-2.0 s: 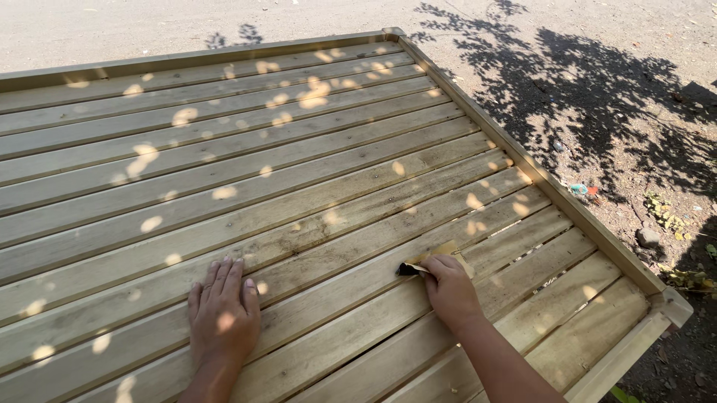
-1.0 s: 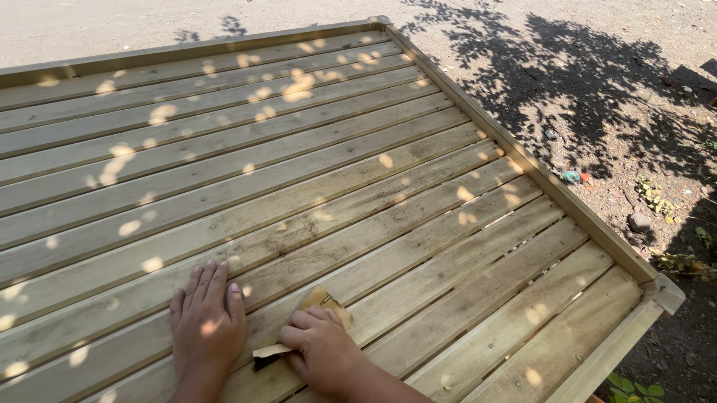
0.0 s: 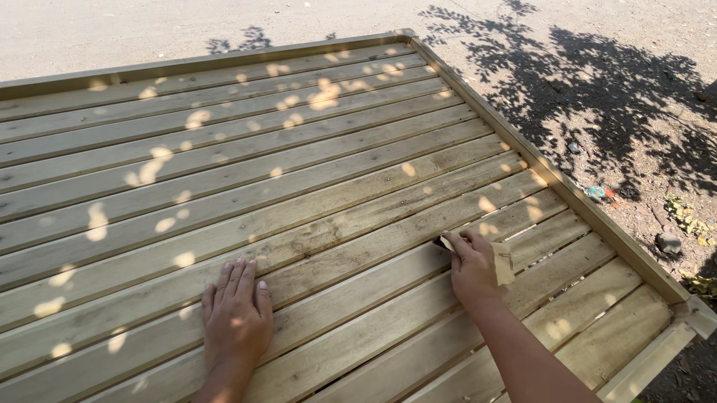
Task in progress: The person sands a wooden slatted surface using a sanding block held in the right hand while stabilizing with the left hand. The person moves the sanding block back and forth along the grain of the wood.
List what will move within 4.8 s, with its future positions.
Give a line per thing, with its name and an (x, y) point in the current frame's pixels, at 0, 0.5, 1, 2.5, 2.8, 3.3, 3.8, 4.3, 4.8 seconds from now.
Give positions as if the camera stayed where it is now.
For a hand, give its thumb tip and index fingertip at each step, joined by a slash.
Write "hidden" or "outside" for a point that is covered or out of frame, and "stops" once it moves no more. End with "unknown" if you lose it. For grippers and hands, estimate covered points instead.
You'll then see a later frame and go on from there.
tan sandpaper sheet with black abrasive side: (482, 255) (398, 271) (331, 285) (389, 229) (296, 261) (374, 235) (404, 223) (311, 257) (297, 267)
left hand: (262, 285)/(248, 261) (263, 280)/(252, 257) (263, 274)/(254, 253) (232, 266)/(220, 250) (236, 264)/(224, 249) (235, 265)/(223, 250) (242, 270)/(229, 255) stops
right hand: (450, 253)/(443, 239) (378, 283)/(363, 262) (309, 319)/(299, 295) (371, 237)/(359, 220) (280, 284)/(265, 266) (348, 245)/(342, 228) (377, 232)/(369, 219) (293, 281)/(279, 265) (275, 292)/(262, 274)

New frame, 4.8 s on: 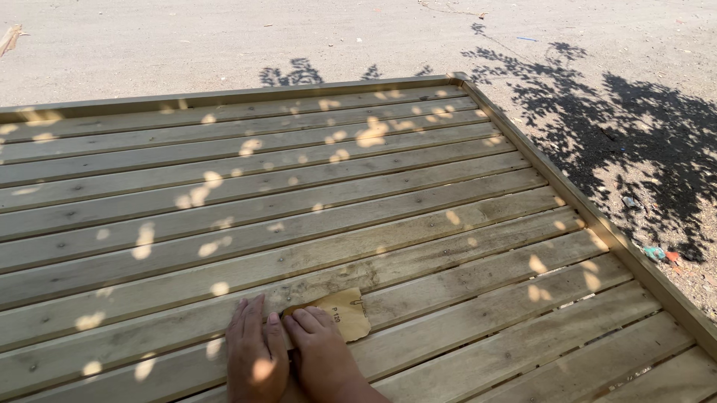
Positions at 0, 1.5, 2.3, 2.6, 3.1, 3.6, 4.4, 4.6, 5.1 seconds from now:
tan sandpaper sheet with black abrasive side: (330, 317) (425, 297) (484, 299) (379, 335) (379, 323) (365, 317) (333, 282) (340, 362) (335, 313)
left hand: (272, 317)/(259, 297) (269, 322)/(256, 300) (269, 321)/(255, 299) (270, 322)/(258, 299) (272, 318)/(261, 298) (262, 319)/(260, 300) (257, 318)/(256, 297) (253, 325)/(254, 303) (269, 323)/(261, 298)
right hand: (304, 343)/(292, 321) (402, 310)/(398, 286) (451, 296)/(453, 274) (352, 357)/(349, 325) (354, 343)/(352, 314) (341, 336)/(338, 308) (307, 303)/(302, 278) (320, 393)/(306, 357) (314, 341)/(307, 313)

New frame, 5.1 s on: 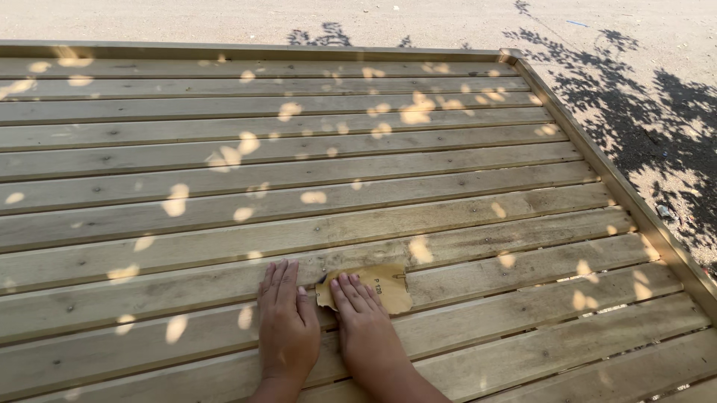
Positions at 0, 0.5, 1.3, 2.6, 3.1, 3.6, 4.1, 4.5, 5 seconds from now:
tan sandpaper sheet with black abrasive side: (366, 289) (363, 255) (373, 328) (348, 278) (343, 269) (417, 248) (465, 225) (366, 221) (352, 233)
left hand: (301, 291)/(294, 264) (301, 300)/(303, 267) (299, 301)/(299, 269) (271, 276)/(257, 248) stops
right hand: (343, 315)/(337, 285) (339, 275)/(334, 248) (347, 348)/(341, 317) (328, 294)/(325, 270) (319, 289)/(316, 261) (389, 254)/(391, 231) (438, 218)/(440, 202) (344, 234)/(338, 218) (330, 247)/(328, 227)

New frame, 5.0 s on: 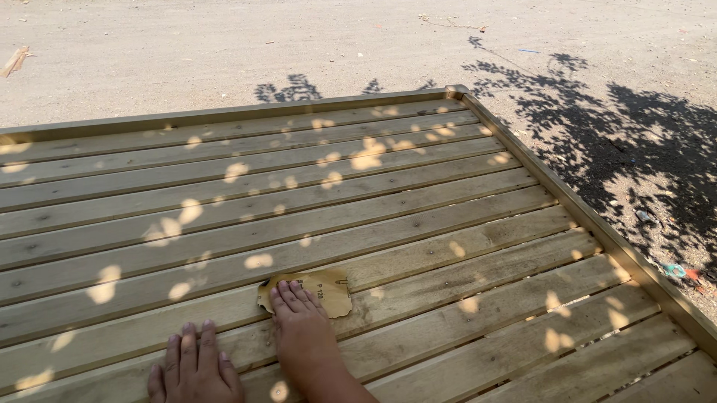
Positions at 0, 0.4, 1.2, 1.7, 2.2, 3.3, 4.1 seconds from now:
tan sandpaper sheet with black abrasive side: (307, 293) (419, 261) (309, 306) (373, 291) (420, 281) (391, 291) (431, 282)
right hand: (283, 312)/(281, 290) (388, 260)/(391, 244) (277, 333)/(276, 326) (339, 298)/(335, 292) (387, 274)/(389, 269) (361, 290)/(363, 289) (382, 273)/(401, 248)

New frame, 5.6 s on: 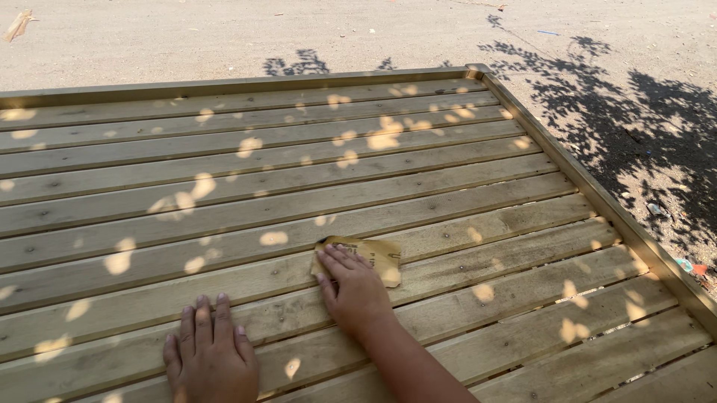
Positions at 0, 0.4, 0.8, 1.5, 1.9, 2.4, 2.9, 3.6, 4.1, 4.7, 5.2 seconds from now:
tan sandpaper sheet with black abrasive side: (358, 261) (344, 262) (351, 346) (327, 297) (344, 340) (345, 336) (344, 293) (421, 296) (375, 316) (336, 327) (316, 333)
left hand: (239, 328)/(220, 295) (240, 326)/(220, 293) (242, 327)/(221, 293) (252, 313)/(228, 282) (253, 314)/(229, 282) (251, 313)/(228, 281) (248, 314)/(224, 280) (247, 321)/(224, 288) (244, 323)/(223, 288) (217, 333)/(201, 303) (210, 331)/(190, 298)
right hand: (323, 276)/(324, 253) (303, 281)/(312, 249) (300, 384)/(309, 331) (290, 326)/(289, 290) (297, 376)/(302, 327) (295, 369)/(305, 319) (308, 310)/(312, 277) (386, 303)/(383, 279) (340, 342)/(335, 320) (290, 365)/(290, 335) (257, 371)/(266, 334)

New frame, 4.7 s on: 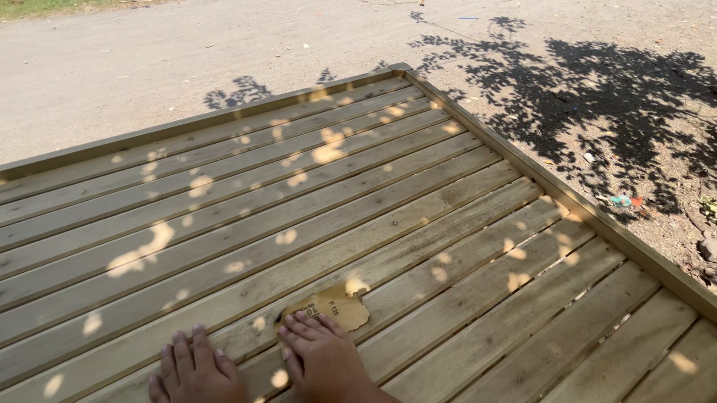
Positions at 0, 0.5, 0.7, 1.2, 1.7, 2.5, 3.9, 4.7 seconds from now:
tan sandpaper sheet with black abrasive side: (324, 313) (307, 323) (396, 274) (310, 343) (333, 337) (325, 280) (353, 320) (324, 260)
left hand: (218, 349)/(197, 325) (211, 348)/(185, 323) (211, 341)/(188, 316) (209, 335)/(187, 312) (221, 347)/(196, 324) (230, 334)/(203, 308) (237, 325)/(209, 300) (233, 319)/(204, 294)
right hand: (290, 355)/(285, 331) (262, 367)/(263, 336) (361, 291)/(359, 273) (271, 369)/(271, 354) (306, 336)/(304, 293) (306, 277)/(308, 243) (336, 321)/(334, 280) (306, 262)/(311, 228)

